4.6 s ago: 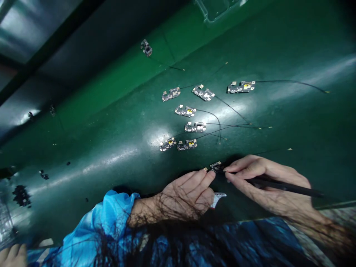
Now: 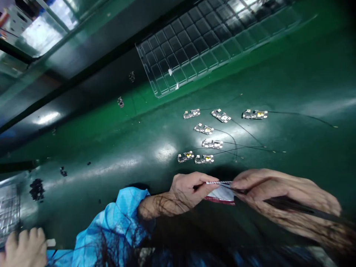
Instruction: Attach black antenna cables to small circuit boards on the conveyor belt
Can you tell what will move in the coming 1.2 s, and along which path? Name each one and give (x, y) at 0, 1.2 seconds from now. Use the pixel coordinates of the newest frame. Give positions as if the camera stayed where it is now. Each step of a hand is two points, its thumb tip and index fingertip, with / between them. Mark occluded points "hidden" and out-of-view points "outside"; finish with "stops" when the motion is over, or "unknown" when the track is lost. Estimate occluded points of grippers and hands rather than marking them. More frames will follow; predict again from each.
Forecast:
black tweezers: (284, 203) (252, 166)
small circuit board with black cable: (204, 159) (213, 162)
left hand: (218, 187)/(220, 183) (209, 191)/(206, 186)
right hand: (235, 194)/(242, 204) (214, 162)/(222, 168)

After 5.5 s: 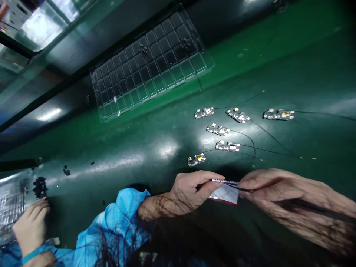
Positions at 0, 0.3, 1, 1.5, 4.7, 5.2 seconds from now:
black tweezers: (292, 205) (271, 188) (242, 164) (233, 160) (298, 206) (308, 190)
white sticker sheet with red edge: (225, 192) (217, 194) (214, 201) (214, 202) (231, 188) (232, 193)
small circuit board with black cable: (196, 159) (196, 159) (198, 160) (197, 157) (189, 50) (189, 50)
left hand: (223, 185)/(225, 180) (210, 190)/(214, 189) (202, 188)/(203, 191) (203, 189)/(202, 191) (227, 181)/(229, 175) (226, 187)/(229, 181)

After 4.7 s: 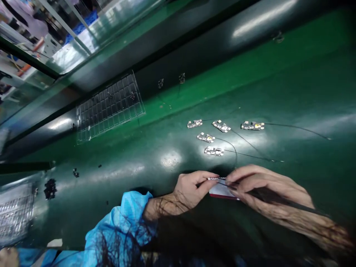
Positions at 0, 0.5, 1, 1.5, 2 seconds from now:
black tweezers: (267, 197) (273, 183) (279, 169) (285, 156) (265, 164)
white sticker sheet with red edge: (222, 189) (223, 194) (222, 194) (218, 178) (224, 197)
small circuit board with black cable: (214, 151) (214, 151) (214, 151) (217, 149) (213, 160)
left hand: (218, 182)/(221, 178) (218, 188)/(221, 183) (218, 187)/(222, 183) (209, 172)/(212, 174) (212, 190)/(216, 190)

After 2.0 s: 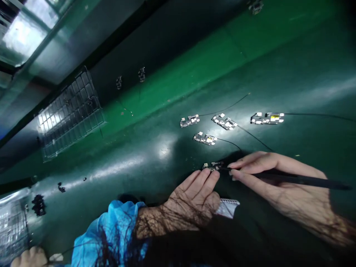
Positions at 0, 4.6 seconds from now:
black tweezers: (284, 178) (247, 42)
small circuit board with black cable: (212, 166) (164, 66)
right hand: (227, 169)/(241, 176) (215, 51)/(221, 48)

